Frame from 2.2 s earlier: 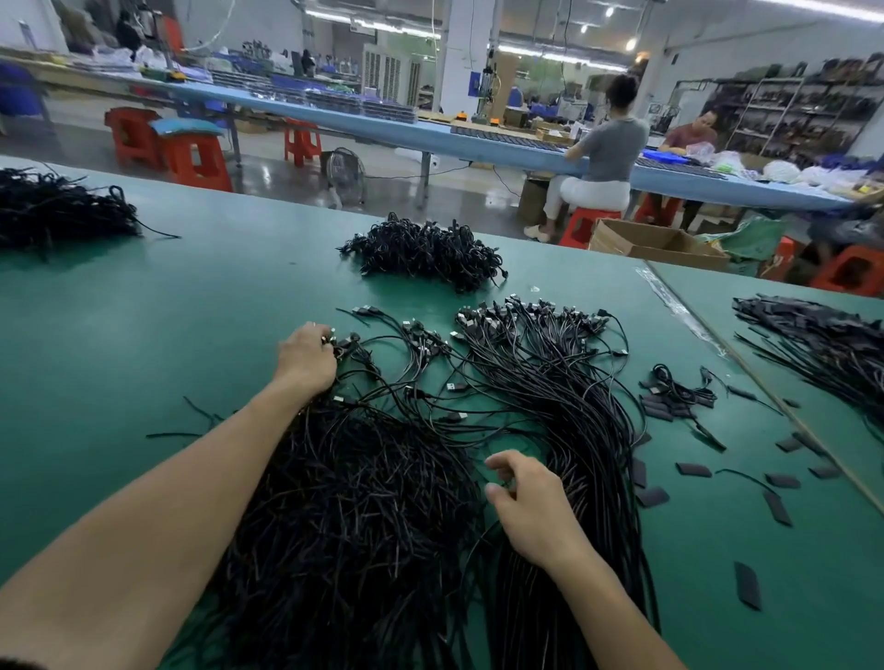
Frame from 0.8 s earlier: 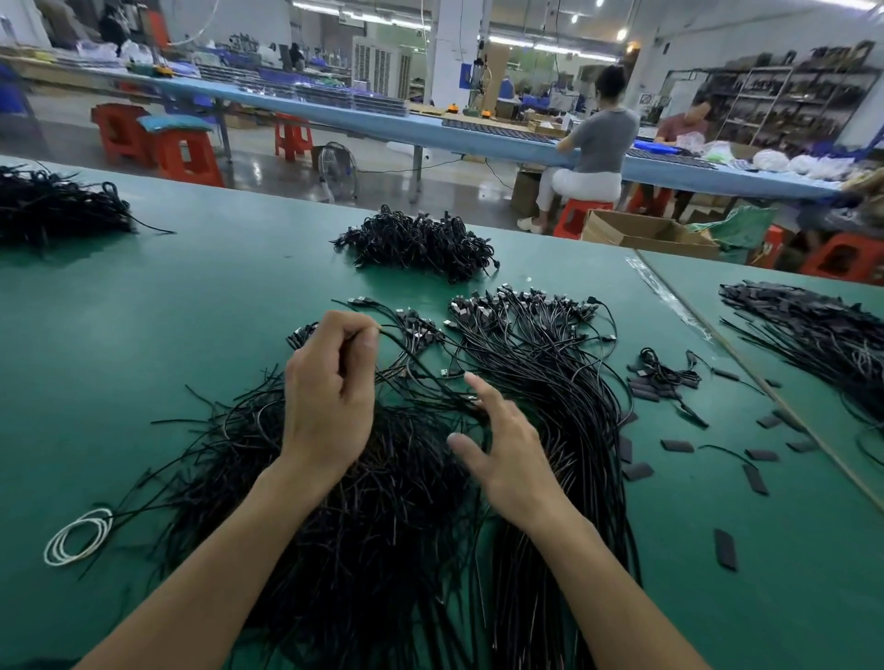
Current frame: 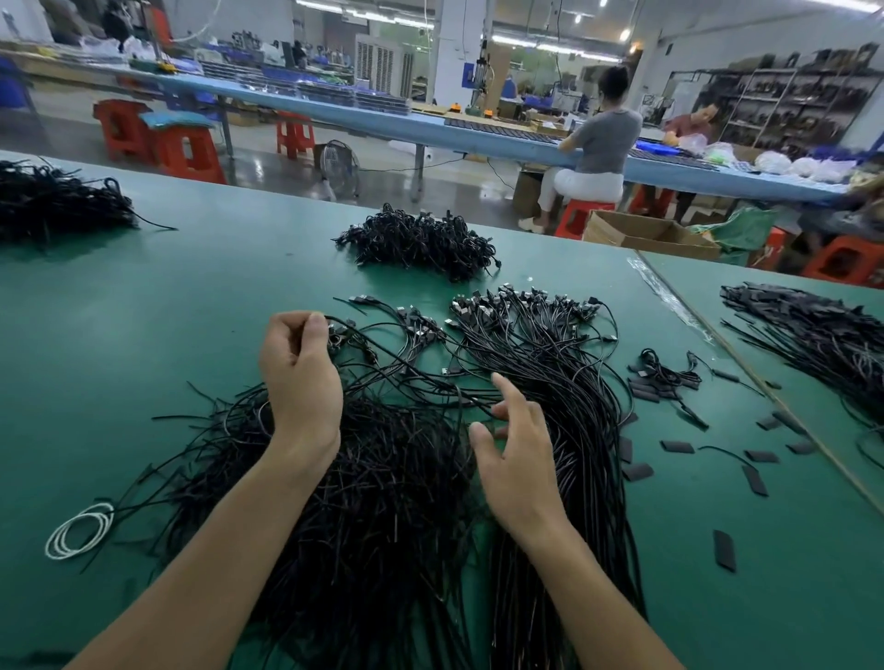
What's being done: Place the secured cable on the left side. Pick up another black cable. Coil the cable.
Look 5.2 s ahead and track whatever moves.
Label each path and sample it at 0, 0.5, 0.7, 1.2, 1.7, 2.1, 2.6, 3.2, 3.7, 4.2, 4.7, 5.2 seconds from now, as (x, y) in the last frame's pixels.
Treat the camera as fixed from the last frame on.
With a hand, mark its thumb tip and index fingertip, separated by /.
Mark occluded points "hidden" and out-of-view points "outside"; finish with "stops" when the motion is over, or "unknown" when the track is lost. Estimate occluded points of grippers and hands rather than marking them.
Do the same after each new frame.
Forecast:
black USB cable: (380, 348) (408, 352) (421, 368) (397, 370) (381, 280) (302, 321) (319, 301) (440, 419) (432, 428) (435, 411) (405, 420) (393, 417)
left hand: (311, 315)/(322, 325) (329, 299)/(347, 309) (322, 289)/(337, 304) (281, 298)/(297, 309) (382, 372)/(385, 403) (484, 441)/(500, 390) (363, 289)/(413, 320) (398, 399)/(413, 413) (422, 419)/(426, 447) (428, 381)/(404, 448) (405, 366)/(435, 367) (425, 370)/(406, 437)
right hand: (470, 418)/(479, 376) (460, 419)/(461, 375) (483, 425)/(466, 399) (488, 429)/(491, 420) (451, 265)/(433, 252) (351, 350)/(329, 310) (401, 388)/(400, 416) (494, 410)/(497, 342) (433, 414)/(445, 431) (433, 378)/(432, 416) (416, 436)/(419, 458) (440, 380)/(447, 395)

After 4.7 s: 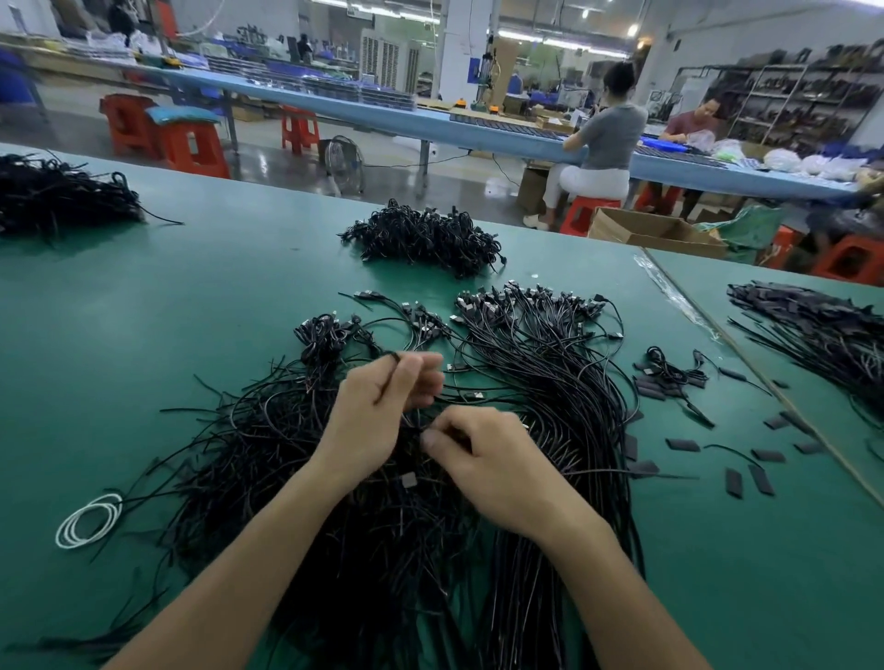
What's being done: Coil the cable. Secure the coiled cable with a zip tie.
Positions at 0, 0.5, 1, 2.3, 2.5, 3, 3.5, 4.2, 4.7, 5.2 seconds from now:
black USB cable: (412, 414) (400, 411) (431, 407) (419, 446) (407, 478) (420, 466) (383, 399) (357, 406) (405, 431) (432, 434)
black twist tie: hidden hidden hidden hidden hidden hidden hidden (424, 479) (430, 436) (454, 395)
left hand: (412, 361)/(442, 362) (432, 364)/(413, 431) (451, 415)/(462, 436) (453, 392)/(421, 459) (453, 407)/(414, 464) (441, 397)/(484, 445) (375, 362)/(404, 401) (324, 359)/(364, 397) (382, 359)/(403, 407) (432, 368)/(444, 442)
right hand: (422, 431)/(426, 453) (447, 375)/(454, 390) (436, 414)/(455, 441) (442, 434)/(456, 429) (434, 437)/(450, 436) (423, 411)/(441, 416) (433, 524)/(442, 517) (416, 492)/(427, 496) (414, 449)/(424, 458) (445, 411)/(447, 415)

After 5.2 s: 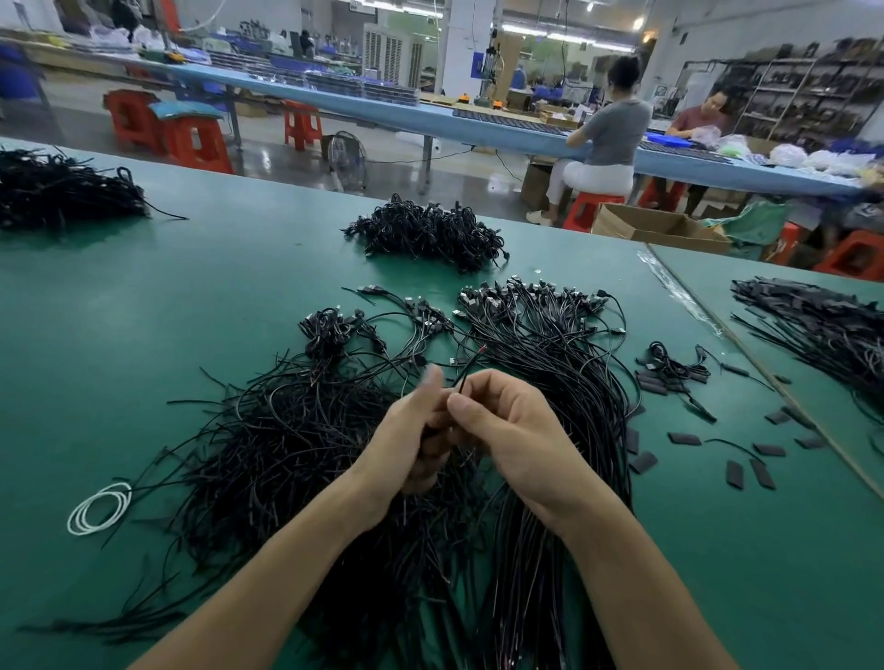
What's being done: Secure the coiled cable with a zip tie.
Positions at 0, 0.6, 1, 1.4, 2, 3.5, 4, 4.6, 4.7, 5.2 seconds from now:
black USB cable: (435, 426) (432, 411) (441, 423) (430, 404) (413, 480) (435, 451) (442, 422) (467, 390) (463, 391) (466, 417)
black twist tie: (457, 387) (459, 392) (452, 408) hidden hidden hidden hidden hidden hidden hidden
left hand: (435, 360)/(447, 433) (432, 371)/(445, 441) (436, 377)/(466, 350) (415, 356)/(455, 428) (450, 397)/(432, 459) (454, 428)/(470, 421) (453, 354)/(472, 398) (486, 421)/(461, 394) (484, 423)/(480, 410) (440, 390)/(476, 356)
right hand: (448, 403)/(451, 407) (479, 385)/(480, 393) (450, 400)/(450, 406) (442, 421)/(432, 420) (432, 434)/(431, 439) (455, 412)/(452, 423) (443, 407)/(430, 415) (477, 398)/(471, 413) (475, 403)/(469, 417) (472, 405)/(461, 421)

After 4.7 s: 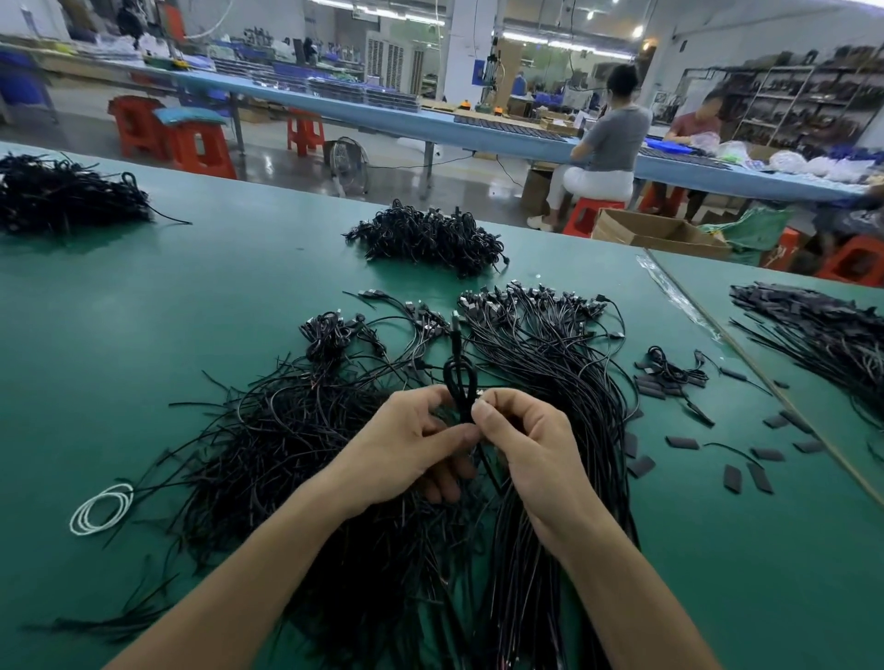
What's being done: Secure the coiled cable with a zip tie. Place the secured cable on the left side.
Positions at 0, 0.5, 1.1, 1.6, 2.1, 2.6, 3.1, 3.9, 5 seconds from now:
black USB cable: (461, 394) (464, 419) (458, 401) (453, 429) (453, 417) (416, 413) (349, 328) hidden hidden
black USB cable: hidden hidden hidden hidden hidden hidden hidden (452, 371) (387, 244)
left hand: (482, 425)/(479, 412) (439, 392)/(474, 359) (484, 429)/(449, 378) (430, 406)/(462, 390) (458, 438)/(463, 400) (403, 397)/(420, 394) (336, 342)/(354, 348) (430, 366)/(445, 374) (356, 347)/(350, 399)
right hand: (473, 406)/(467, 419) (470, 407)/(459, 423) (466, 405)/(463, 421) (458, 416)/(452, 432) (457, 422)/(455, 440) (454, 419)/(450, 418) (499, 436)/(492, 438) (468, 368)/(456, 384) (486, 305)/(477, 308)

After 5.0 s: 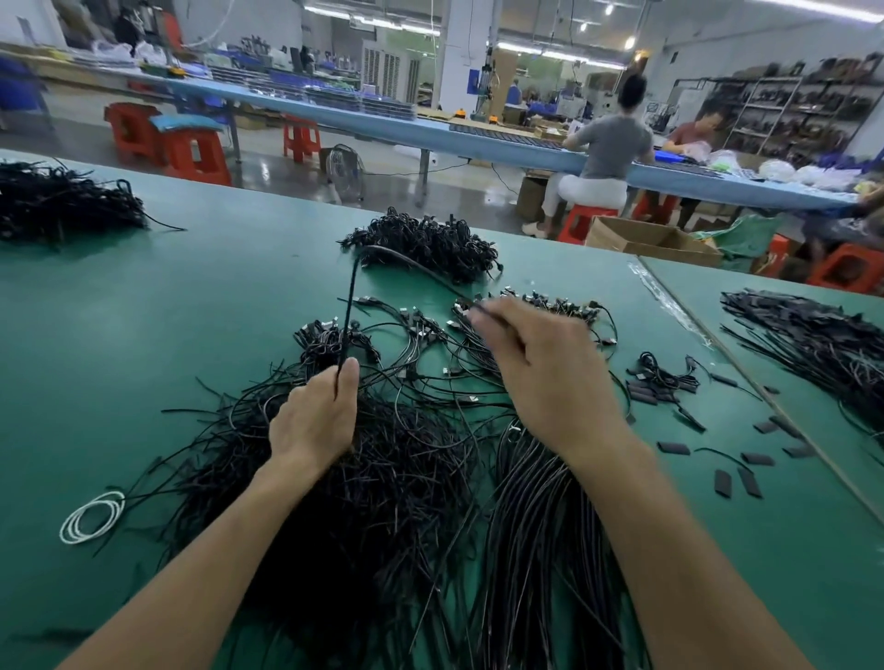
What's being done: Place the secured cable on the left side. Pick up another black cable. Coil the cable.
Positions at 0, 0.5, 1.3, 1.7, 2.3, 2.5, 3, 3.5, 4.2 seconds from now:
black USB cable: (380, 251) (440, 431) (407, 443) (430, 450) (435, 449) (430, 453) (420, 434) (415, 474) (425, 456)
left hand: (349, 354)/(343, 405) (430, 404)/(409, 431) (403, 351)/(444, 363) (447, 392)/(452, 482) (440, 396)/(464, 421) (447, 405)/(459, 471) (435, 381)/(455, 378) (454, 417)/(424, 485) (426, 402)/(443, 464)
right hand: (476, 312)/(468, 315) (435, 436)/(449, 360) (417, 459)/(423, 491) (438, 424)/(451, 435) (440, 434)/(448, 463) (444, 406)/(454, 422) (432, 465)/(441, 496) (436, 449)/(446, 448) (422, 409)/(430, 421)

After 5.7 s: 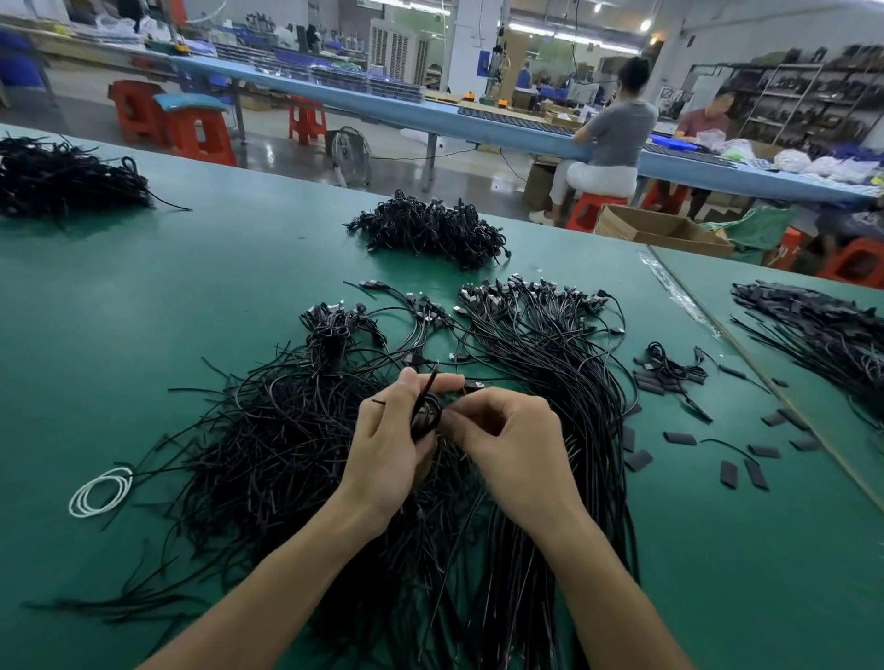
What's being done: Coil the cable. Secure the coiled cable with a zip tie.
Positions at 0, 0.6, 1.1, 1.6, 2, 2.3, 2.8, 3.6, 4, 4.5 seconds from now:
black USB cable: (425, 413) (421, 417) (408, 482) (437, 504) (381, 553) (404, 518) (455, 388) (468, 406) (455, 407) (457, 412)
black twist tie: (416, 412) (382, 406) hidden hidden hidden hidden hidden hidden hidden hidden
left hand: (404, 368)/(463, 384) (407, 371)/(445, 434) (448, 387)/(425, 471) (471, 563)/(455, 532) (473, 553)/(458, 525) (463, 491)/(463, 477) (477, 405)/(488, 403) (477, 432)/(450, 406) (424, 388)/(448, 373) (471, 431)/(442, 416)
right hand: (439, 413)/(439, 414) (434, 452)/(423, 440) (423, 460)/(418, 458) (426, 481)/(438, 466) (436, 473)/(436, 466) (449, 447)/(446, 444) (466, 397)/(478, 399) (471, 404)/(496, 405) (455, 426)/(487, 426) (464, 414)/(496, 414)

